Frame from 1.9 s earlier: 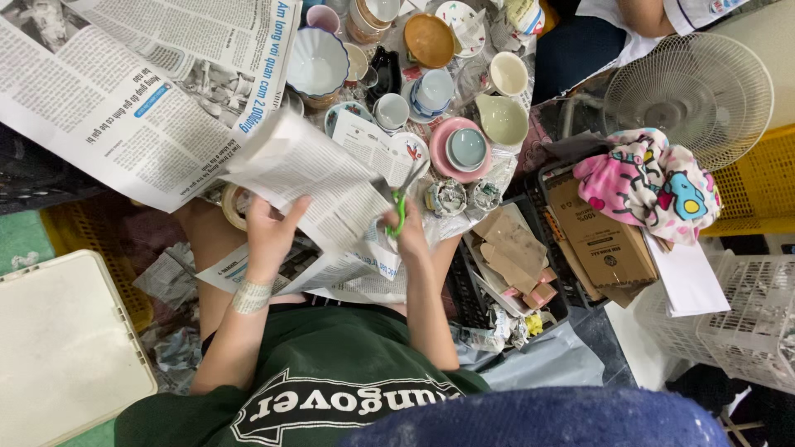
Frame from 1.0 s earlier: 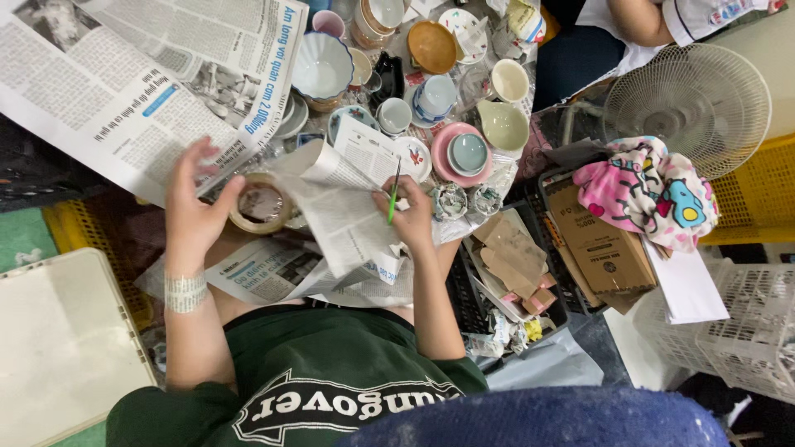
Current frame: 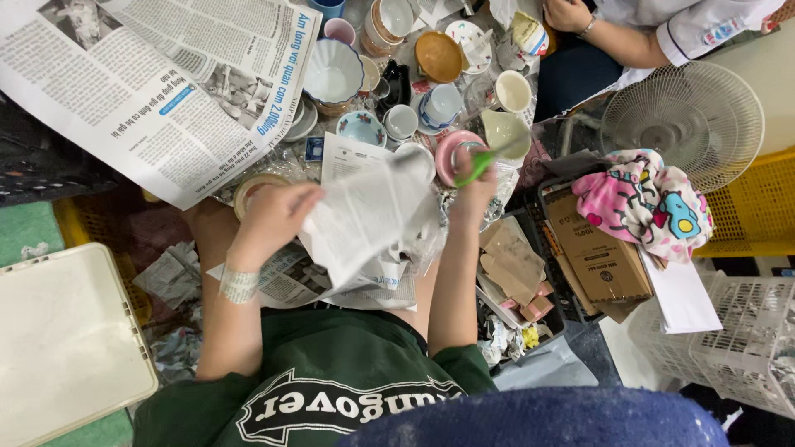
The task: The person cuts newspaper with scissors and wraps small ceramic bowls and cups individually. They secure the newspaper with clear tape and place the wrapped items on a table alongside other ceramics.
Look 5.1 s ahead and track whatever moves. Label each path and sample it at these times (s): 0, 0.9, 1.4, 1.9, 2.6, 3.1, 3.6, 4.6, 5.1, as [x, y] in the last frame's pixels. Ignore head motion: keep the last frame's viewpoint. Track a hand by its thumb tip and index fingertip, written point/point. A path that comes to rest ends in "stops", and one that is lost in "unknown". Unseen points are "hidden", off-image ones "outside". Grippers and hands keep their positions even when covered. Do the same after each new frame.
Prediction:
green-handled scissors: [482, 161] [358, 244] [352, 246] [349, 248] [356, 242] [354, 250] [354, 225] [377, 242] [418, 214]
small newspaper piece with blue headline: [363, 214] [270, 125] [274, 124] [281, 124] [305, 120] [272, 100] [302, 141] [300, 185] [337, 177]
left hand: [318, 195]/[320, 196] [320, 187]/[323, 172] [326, 192]/[329, 179] [330, 197]/[327, 188] [344, 190]/[345, 184] [308, 174]/[307, 168] [334, 202]/[320, 183] [231, 154]/[216, 131] [323, 182]/[266, 149]
right hand: [461, 149]/[469, 149] [387, 244]/[340, 260] [356, 259]/[333, 256] [349, 260]/[334, 261] [378, 243]/[345, 260] [364, 269]/[344, 258] [336, 226]/[355, 206] [363, 239]/[370, 233] [404, 203]/[411, 196]

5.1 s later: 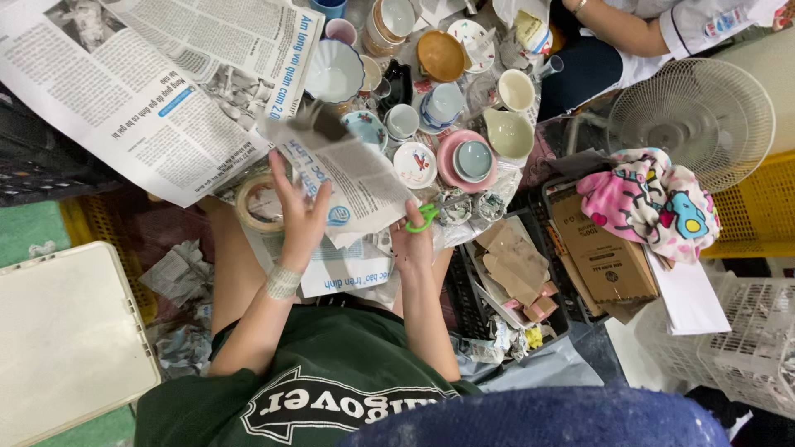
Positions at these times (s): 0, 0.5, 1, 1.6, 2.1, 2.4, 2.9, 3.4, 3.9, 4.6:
green-handled scissors: [422, 216] [409, 217] [377, 247] [386, 242] [379, 256] [386, 244] [421, 258] [402, 250] [397, 244] [372, 248]
small newspaper piece with blue headline: [342, 180] [322, 187] [261, 144] [286, 148] [285, 144] [301, 151] [325, 158] [324, 157] [308, 151] [284, 147]
left hand: [328, 185]/[271, 153] [306, 187]/[304, 175] [293, 171]/[284, 154] [313, 182]/[302, 165] [308, 178]/[301, 165] [325, 183]/[317, 169] [338, 195]/[336, 176] [341, 190]/[330, 169] [328, 186]/[320, 168] [309, 176]/[300, 162]
right hand: [409, 205]/[416, 198] [386, 213]/[400, 203] [390, 272]/[358, 255] [423, 258]/[366, 262] [405, 253]/[355, 264] [415, 244]/[364, 251] [461, 239]/[401, 225] [469, 239]/[410, 222] [421, 254]/[372, 261] [385, 249]/[361, 263]

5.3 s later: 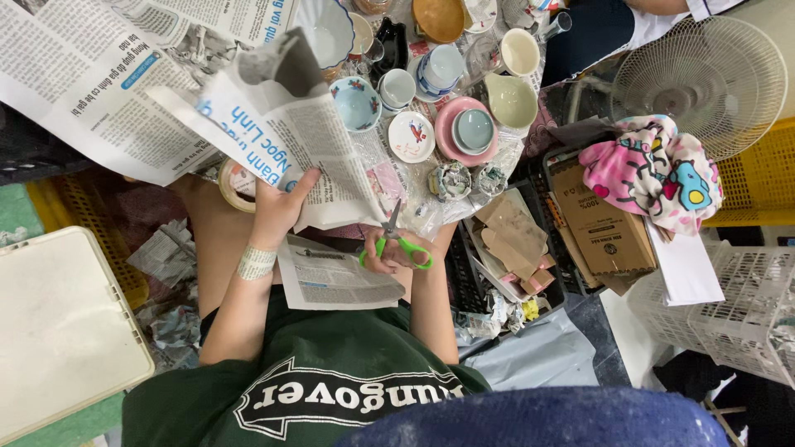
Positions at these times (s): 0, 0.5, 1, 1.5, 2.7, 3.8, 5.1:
green-handled scissors: [393, 237] [387, 239] [385, 232] [385, 218] [396, 211] [404, 200] [370, 171]
small newspaper piece with blue headline: [296, 137] [303, 146] [310, 149] [324, 160] [344, 188] [352, 198] [294, 192]
left hand: [316, 175]/[303, 150] [319, 182]/[310, 155] [323, 189]/[312, 157] [327, 202]/[319, 161] [340, 231]/[339, 199] [343, 240]/[343, 202] [284, 219]/[284, 208]
right hand: [454, 207]/[409, 187] [390, 254]/[373, 248] [388, 235]/[364, 235] [381, 227]/[365, 197] [410, 224]/[374, 191] [398, 202]/[387, 188] [360, 183]/[376, 163]

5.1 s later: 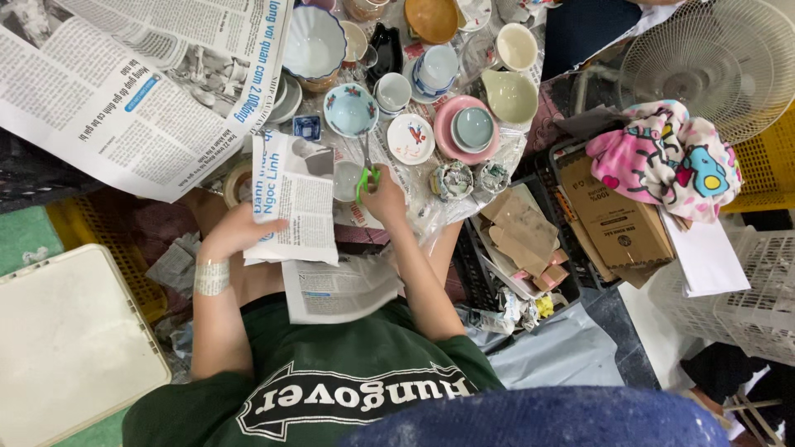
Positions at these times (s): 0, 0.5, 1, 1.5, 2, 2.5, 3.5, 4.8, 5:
green-handled scissors: [368, 174] [422, 188] [400, 187] [393, 190] [388, 196] [389, 197] [401, 196] [401, 202] [401, 203]
small newspaper piece with blue headline: [293, 199] [341, 193] [358, 175] [349, 178] [349, 178] [349, 178] [350, 172] [373, 190] [367, 186]
larger newspaper sheet: [338, 289] [338, 289] [338, 289] [355, 265] [248, 187] [117, 92] [127, 111] stops
small brown cup with white inside: [347, 181] [392, 187] [367, 199] [363, 199] [363, 199] [363, 199] [363, 199] [338, 190] [340, 190]
left hand: [284, 226]/[283, 214] [328, 217]/[323, 207] [340, 206]/[320, 173] [365, 280]/[360, 253] unknown
right hand: [358, 186]/[373, 166] [409, 191]/[422, 179] [383, 201]/[400, 190] [378, 201]/[389, 189] [376, 204]/[388, 192] [376, 202]/[387, 190] [402, 203]/[413, 187] [405, 176]/[411, 174] [396, 195]/[401, 192]

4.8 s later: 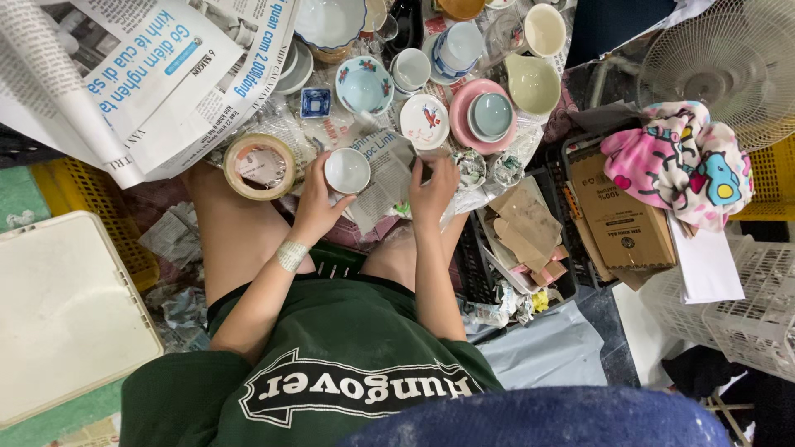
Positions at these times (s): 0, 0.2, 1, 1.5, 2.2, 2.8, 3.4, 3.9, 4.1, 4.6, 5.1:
small newspaper piece with blue headline: [383, 174] [377, 170] [362, 153] [356, 155] [356, 156] [363, 155] [363, 153] [365, 158] [369, 163] [374, 166] [373, 168]
small brown cup with white inside: [347, 171] [348, 171] [353, 181] [357, 185] [361, 182] [355, 178] [350, 176] [357, 182] [352, 179] [350, 170] [349, 167]
left hand: [354, 197]/[326, 153] [356, 196]/[330, 151] [364, 199]/[337, 160] [367, 196]/[338, 168] [371, 185]/[337, 166] [358, 172]/[339, 162] [367, 190]/[336, 159] [372, 196]/[341, 162] [369, 191]/[346, 170] [360, 184]/[340, 167] [356, 177]/[345, 167]
right hand: [418, 162]/[425, 161] [406, 181]/[411, 178] [399, 191]/[398, 184] [401, 190]/[398, 179] [379, 193]/[385, 168] [376, 202]/[385, 172] [362, 198]/[375, 171] [383, 190]/[389, 177] [385, 189]/[388, 177] [376, 189]/[386, 173] [378, 190]/[386, 174]

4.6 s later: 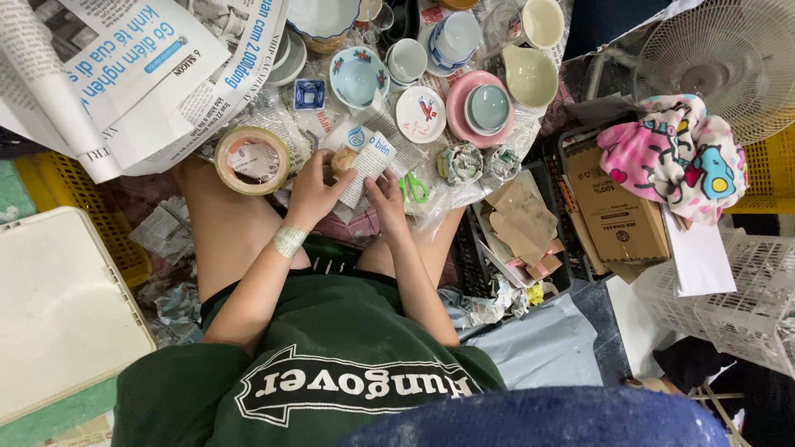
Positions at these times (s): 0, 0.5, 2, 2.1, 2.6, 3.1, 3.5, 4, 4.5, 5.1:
small newspaper piece with blue headline: [368, 156] [366, 159] [369, 165] [366, 166] [367, 164] [367, 165] [374, 166] [369, 159] [347, 153] [340, 153]
left hand: [353, 176]/[332, 158] [349, 168]/[337, 158] [330, 203]/[315, 225] [324, 192]/[319, 209] [329, 195]/[334, 199] [334, 196]/[326, 191] [332, 184]/[318, 167] [341, 181]/[334, 168] [326, 171]/[312, 153] [345, 173]/[319, 141]
right hand: [370, 181]/[380, 164] [371, 181]/[380, 166] [378, 181]/[388, 165] [375, 181]/[391, 165] [370, 184]/[396, 154] [370, 183]/[393, 158] [379, 177]/[396, 155] [368, 182]/[406, 151] [331, 187]/[362, 148] [331, 183]/[367, 141]

